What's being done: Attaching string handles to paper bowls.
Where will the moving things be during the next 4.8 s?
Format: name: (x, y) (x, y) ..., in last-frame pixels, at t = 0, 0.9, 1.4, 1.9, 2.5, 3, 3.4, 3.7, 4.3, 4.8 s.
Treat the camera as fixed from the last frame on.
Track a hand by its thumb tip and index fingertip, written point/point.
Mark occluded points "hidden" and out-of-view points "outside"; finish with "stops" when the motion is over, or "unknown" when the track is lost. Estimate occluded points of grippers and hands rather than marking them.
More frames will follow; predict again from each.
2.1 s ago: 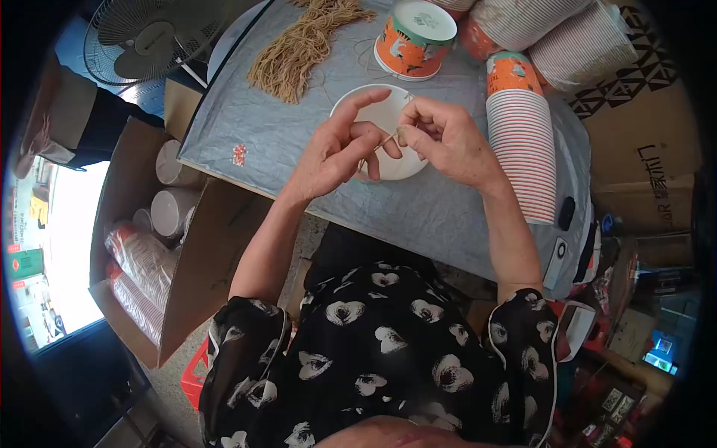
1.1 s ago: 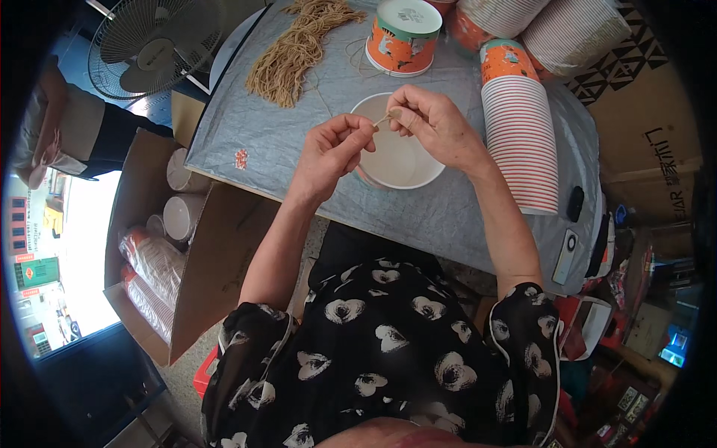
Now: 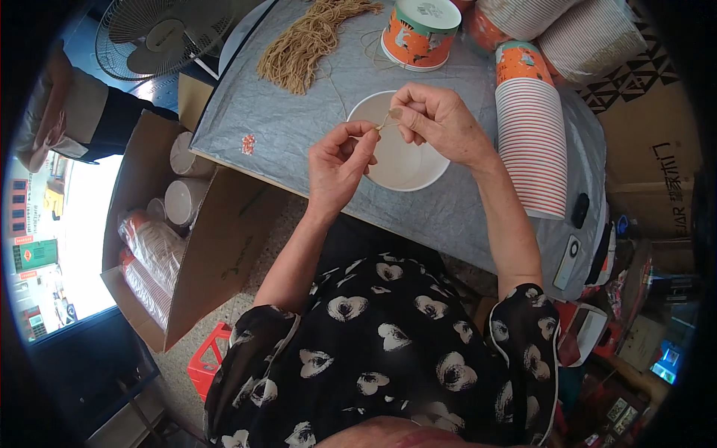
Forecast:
left hand: (375, 134)/(375, 128) (381, 140)/(382, 132) (379, 141)/(374, 131) (367, 123)/(369, 121) (385, 124)/(385, 119) (387, 129)/(386, 122) (386, 130)/(385, 121) stops
right hand: (394, 111)/(394, 118) (387, 115)/(386, 120) (383, 124)/(386, 132) (396, 129)/(390, 115) (400, 129)/(402, 118) (402, 131)/(403, 124) (400, 132)/(399, 125) stops

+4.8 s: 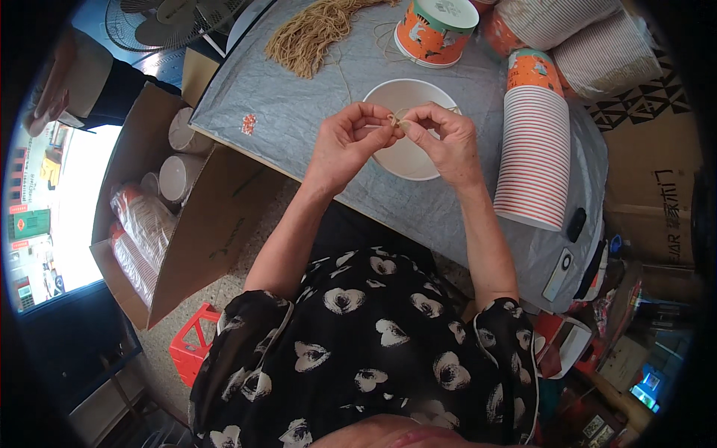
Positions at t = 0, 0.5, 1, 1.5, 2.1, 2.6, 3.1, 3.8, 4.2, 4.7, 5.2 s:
tan string handle: (395, 120) (399, 121) (398, 119) (401, 120) (398, 126) (402, 128) (407, 125) (409, 131) (411, 128) (423, 135) (460, 130)
left hand: (390, 126)/(388, 116) (392, 128)/(392, 120) (393, 119)/(392, 116) (397, 128)/(395, 120) (393, 128)/(393, 122) (397, 133)/(394, 128) (397, 133)/(393, 130) (395, 135)/(395, 113) (392, 141)/(396, 105) (420, 138)/(419, 140) (395, 173)/(393, 171)
right hand: (404, 128)/(403, 121) (406, 129)/(403, 123) (406, 126)/(403, 123) (406, 119)/(402, 121) (408, 128)/(400, 120) (408, 127)/(404, 125) (421, 120)/(411, 117) (418, 122)/(413, 121) (424, 120)/(421, 121) (435, 138)/(435, 134) (501, 107)/(497, 105)

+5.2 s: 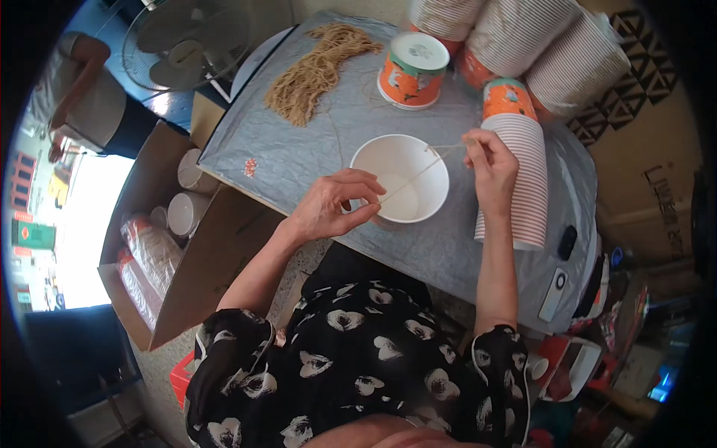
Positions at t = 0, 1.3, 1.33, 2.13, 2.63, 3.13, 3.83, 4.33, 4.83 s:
orange printed paper bowl: (400, 180) (442, 166) (445, 161) (428, 42) (417, 64) (413, 72) stops
tan string handle: (431, 165) (379, 165) (381, 161) (375, 60) (372, 76) (384, 101) (382, 87) (385, 80) hidden
left hand: (375, 207)/(374, 206) (360, 145)/(373, 135) (352, 133)/(366, 123) (384, 33)/(381, 24) (381, 81)/(383, 78) (388, 97)/(389, 101) (379, 73)/(382, 78) (378, 66)/(387, 69) (376, 53)/(383, 53)
right hand: (469, 139)/(465, 138) (471, 199)/(496, 155) (476, 195)/(502, 149) (443, 42)/outside (415, 54)/(417, 15) (411, 66)/(415, 22) (413, 74)/(413, 30) stops

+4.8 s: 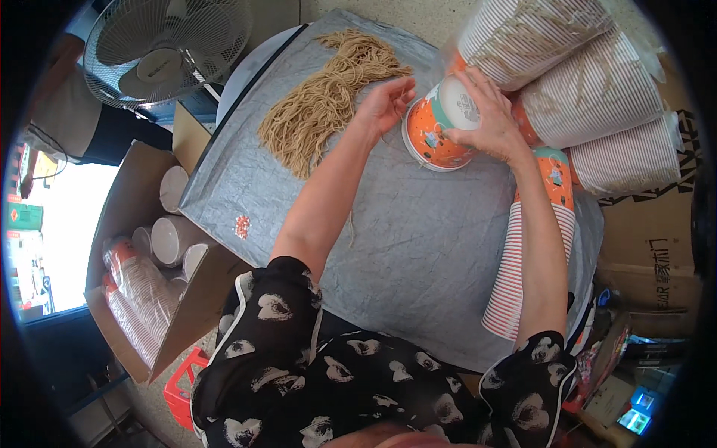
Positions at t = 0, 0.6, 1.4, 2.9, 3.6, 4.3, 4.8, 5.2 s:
orange printed paper bowl: (445, 124) (450, 123) (452, 139) stops
orange printed paper bowl: hidden hidden (508, 423) (519, 317) (515, 324) (434, 329) (421, 320) (435, 258)
left hand: (402, 81)/(409, 80) (345, 166)/(341, 149) (369, 447)/(379, 439) (492, 319)/(493, 313) (481, 340)/(487, 337) (385, 312)/(380, 313) (391, 317)/(397, 307) (382, 276)/(384, 263)
right hand: (454, 132)/(458, 71) (436, 143)/(466, 91) (431, 311)/(442, 299) (542, 318)/(549, 317) (533, 333)/(539, 333) (422, 372)/(481, 312) (416, 351)/(466, 279) (407, 289)/(458, 260)

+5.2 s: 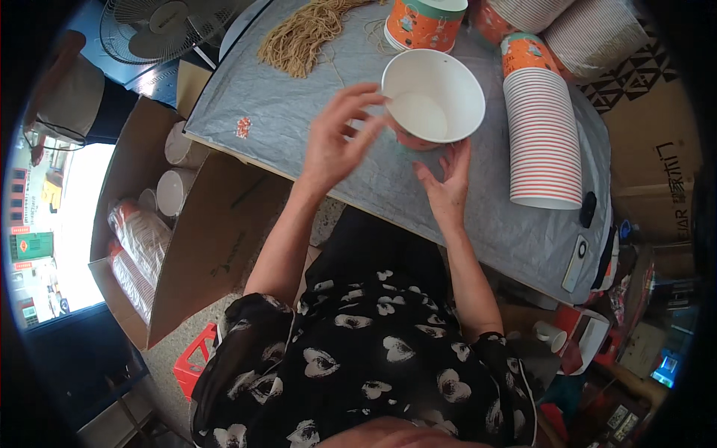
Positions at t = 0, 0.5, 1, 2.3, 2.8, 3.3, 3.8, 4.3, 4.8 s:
orange printed paper bowl: (432, 101) (432, 101) (432, 101) (432, 101) (432, 101) (416, 98) (407, 129) stops
tan string handle: (338, 74) (341, 81) (367, 160) (375, 138) (449, 181) (508, 162) (410, 174) (404, 183) (402, 183)
left hand: (381, 121)/(380, 108) (350, 121)/(342, 119) (383, 209)/(378, 199) (397, 190)/(397, 199) (397, 166)/(394, 164) (391, 138)/(396, 130) (377, 187)/(387, 179) stops
right hand: (415, 164)/(462, 132) (427, 170)/(432, 155) (388, 197)/(378, 190) (408, 202)/(411, 193) (515, 206)/(513, 198) (519, 166)/(518, 159) (417, 168)/(415, 173) (413, 180)/(412, 182) (413, 180)/(412, 181)

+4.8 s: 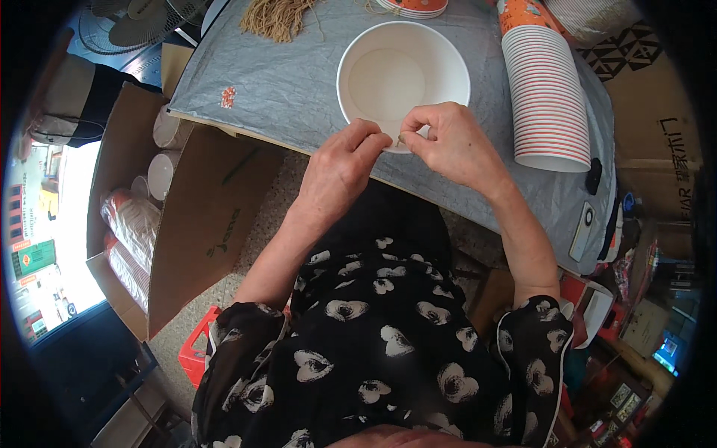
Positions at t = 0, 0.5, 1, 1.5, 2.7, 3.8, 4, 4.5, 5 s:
orange printed paper bowl: (403, 86) (401, 83) (398, 76) (389, 61) (396, 90) (375, 71) (378, 72) (380, 88) (392, 97)
tan string handle: (399, 140) (397, 138) (403, 129) (402, 101) (401, 136) (399, 122) (400, 127) (400, 137) (399, 150)
left hand: (375, 151)/(383, 141) (380, 149)/(386, 140) (385, 139)/(386, 125) (401, 119)/(387, 92) (370, 157)/(380, 148) (395, 134)/(385, 126) (392, 135)/(387, 130) (378, 157)/(380, 146) (373, 166)/(380, 158)
right hand: (411, 136)/(410, 138) (409, 138)/(410, 141) (415, 125)/(412, 129) (413, 99)/(410, 101) (412, 130)/(420, 138) (406, 121)/(408, 125) (412, 124)/(415, 127) (411, 127)/(414, 132) (409, 141)/(414, 143)

